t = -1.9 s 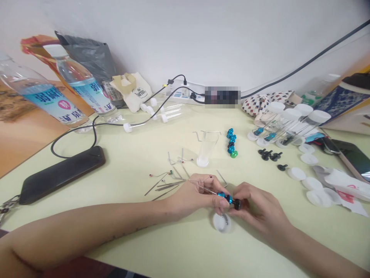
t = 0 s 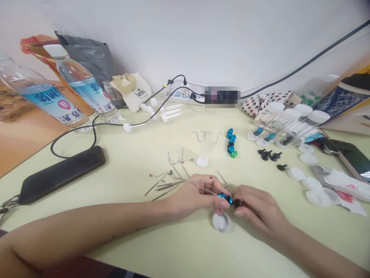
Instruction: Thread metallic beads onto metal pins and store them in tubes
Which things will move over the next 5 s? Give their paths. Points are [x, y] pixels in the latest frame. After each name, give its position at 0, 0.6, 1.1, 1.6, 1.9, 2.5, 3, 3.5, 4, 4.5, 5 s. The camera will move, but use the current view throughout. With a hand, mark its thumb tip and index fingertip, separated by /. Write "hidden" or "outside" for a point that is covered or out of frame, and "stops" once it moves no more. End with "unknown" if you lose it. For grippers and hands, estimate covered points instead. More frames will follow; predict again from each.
right hand: [237, 211]/[238, 211] [236, 211]/[236, 209] [236, 212]/[236, 209] [235, 212]/[237, 210] [234, 204]/[235, 208] [232, 207]/[236, 209] [232, 204]/[236, 209] [235, 210]/[237, 210] stops

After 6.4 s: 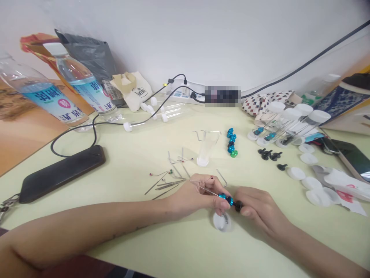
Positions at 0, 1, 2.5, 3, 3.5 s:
right hand: [246, 212]/[243, 216] [237, 208]/[235, 205] [235, 205]/[234, 203] [238, 204]/[236, 210] [239, 207]/[237, 208]

